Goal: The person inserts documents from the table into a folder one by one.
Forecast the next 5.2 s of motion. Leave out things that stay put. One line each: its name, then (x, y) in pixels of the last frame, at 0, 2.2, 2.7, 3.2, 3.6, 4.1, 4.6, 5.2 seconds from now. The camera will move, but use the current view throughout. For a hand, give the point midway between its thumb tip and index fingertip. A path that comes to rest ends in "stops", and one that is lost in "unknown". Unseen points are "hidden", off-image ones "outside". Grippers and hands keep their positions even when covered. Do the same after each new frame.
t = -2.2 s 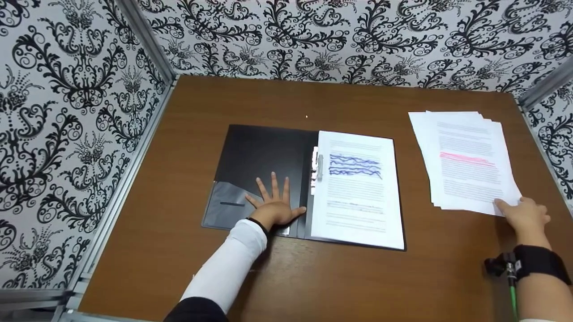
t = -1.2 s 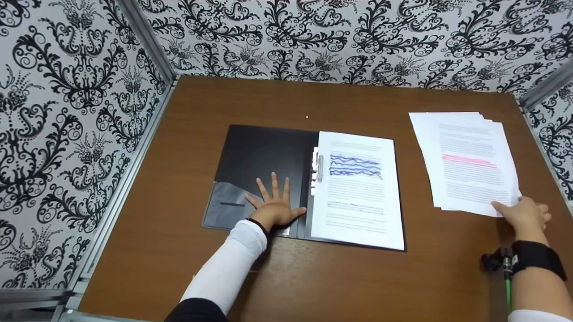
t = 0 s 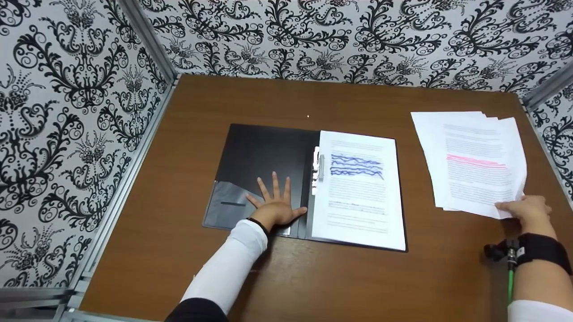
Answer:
printed sheet with pink highlighting: (477, 167) hidden (418, 142) (383, 166) (373, 177) (364, 184) (360, 187) (359, 188)

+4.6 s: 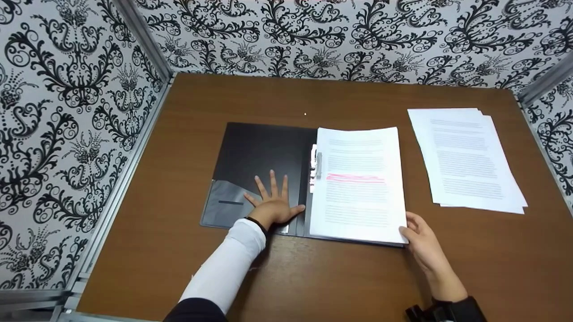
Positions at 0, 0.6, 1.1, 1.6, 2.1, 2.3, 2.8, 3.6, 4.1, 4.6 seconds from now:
right hand: (404, 221) (403, 221) (404, 222) (409, 220) (427, 203) (444, 193) (494, 187) (508, 203) (506, 204) (510, 199)

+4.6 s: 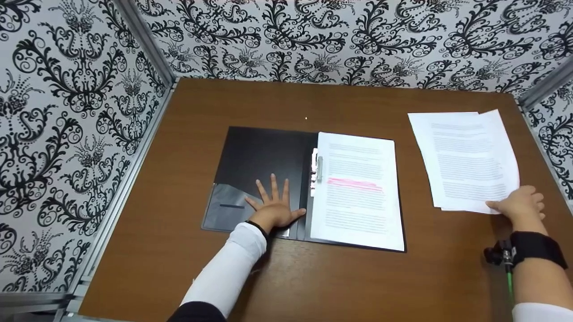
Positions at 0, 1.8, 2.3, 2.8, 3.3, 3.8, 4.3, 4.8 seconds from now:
plain printed sheet: (468, 162) (462, 155) (479, 142) (446, 148) (402, 165) (374, 183) (361, 189) (358, 189)
right hand: (512, 203) (517, 200) (520, 202) (481, 205) (442, 216) (418, 228) (406, 231) (402, 228)

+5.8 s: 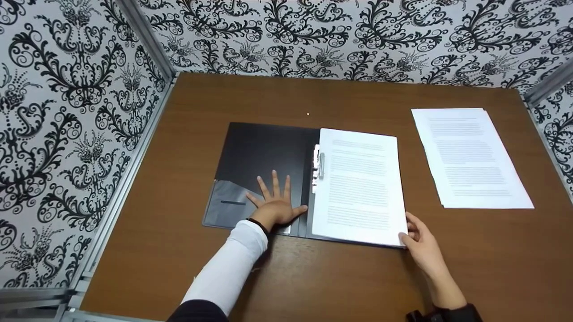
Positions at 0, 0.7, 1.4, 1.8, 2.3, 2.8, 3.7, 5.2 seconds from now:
right hand: (406, 227) (419, 217) (482, 180) (507, 188) (517, 198) stops

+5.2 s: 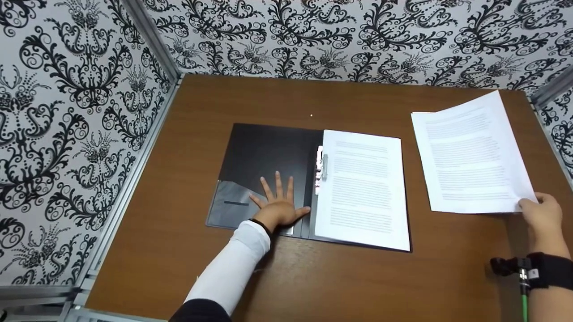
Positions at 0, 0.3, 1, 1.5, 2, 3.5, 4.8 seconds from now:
plain printed sheet: hidden (469, 151) (454, 146) (422, 148) (392, 163) (364, 186) (362, 188)

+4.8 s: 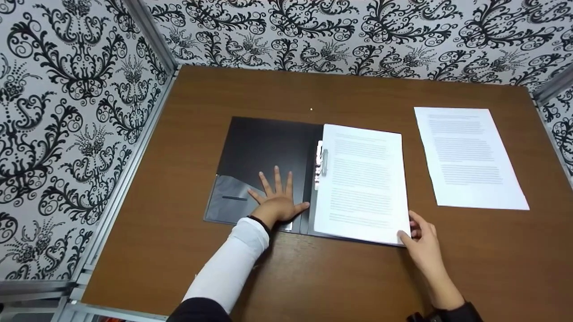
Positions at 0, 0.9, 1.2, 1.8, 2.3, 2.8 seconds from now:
right hand: (408, 226) (443, 197) (469, 182) (505, 186) (505, 192) (508, 194)

